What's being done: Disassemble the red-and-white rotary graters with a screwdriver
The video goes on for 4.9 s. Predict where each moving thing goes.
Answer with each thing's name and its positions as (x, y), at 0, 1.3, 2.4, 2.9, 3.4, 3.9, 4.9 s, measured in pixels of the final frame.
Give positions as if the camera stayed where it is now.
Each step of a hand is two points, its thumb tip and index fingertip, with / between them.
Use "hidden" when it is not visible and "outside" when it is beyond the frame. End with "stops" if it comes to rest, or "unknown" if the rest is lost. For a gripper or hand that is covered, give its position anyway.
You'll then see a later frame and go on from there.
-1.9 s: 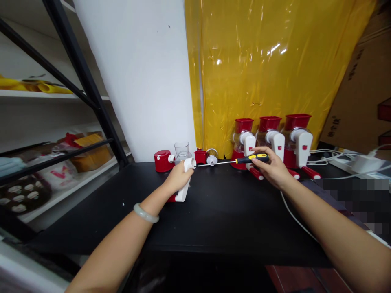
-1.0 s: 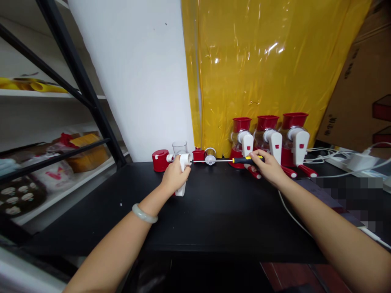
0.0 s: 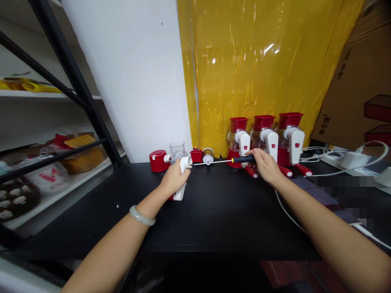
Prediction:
right hand: (252, 149)/(246, 156) (251, 151)/(246, 151) (247, 157)/(247, 149) (247, 151)/(247, 160) (247, 155)/(247, 149) (249, 154)/(245, 148) (246, 156)/(245, 150)

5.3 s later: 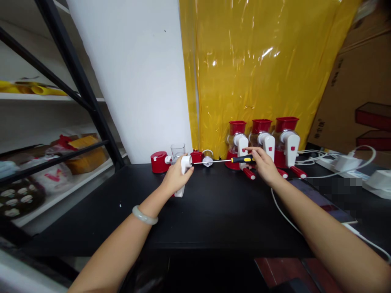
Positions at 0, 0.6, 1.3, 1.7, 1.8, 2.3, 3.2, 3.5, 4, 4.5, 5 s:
left hand: (192, 168)/(188, 157) (196, 151)/(194, 158) (196, 153)/(193, 160) (196, 154)/(193, 162) (194, 152)/(192, 162) (194, 156)/(192, 158) (185, 148)/(188, 158) (189, 154)/(190, 159) (189, 153)/(190, 160) (187, 150)/(188, 159) (185, 150)/(189, 159)
right hand: (250, 151)/(244, 152) (252, 143)/(253, 149) (252, 148)/(251, 158) (250, 149)/(249, 150) (250, 149)/(248, 149) (258, 145)/(249, 156) (248, 150)/(245, 147) (252, 146)/(249, 157) (248, 150)/(248, 145) (249, 149)/(249, 157) (245, 153)/(245, 149)

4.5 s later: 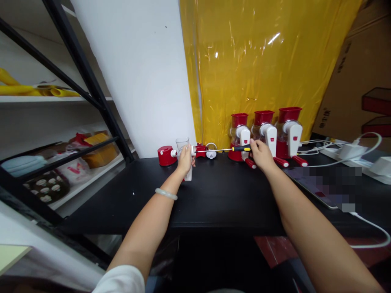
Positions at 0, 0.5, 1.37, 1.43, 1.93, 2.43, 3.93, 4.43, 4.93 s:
right hand: (250, 139)/(250, 148) (246, 143)/(247, 140) (251, 137)/(250, 146) (251, 137)/(251, 146) (248, 142)/(250, 138) unknown

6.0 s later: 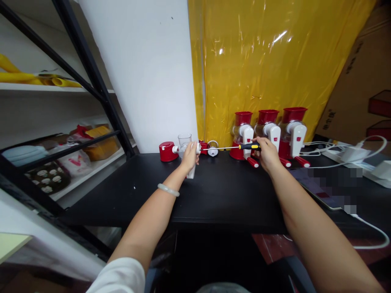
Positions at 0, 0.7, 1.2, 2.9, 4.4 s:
left hand: (197, 140)/(197, 148) (198, 142)/(199, 148) (198, 140)/(199, 147) (201, 142)/(200, 148) (200, 148)/(198, 153)

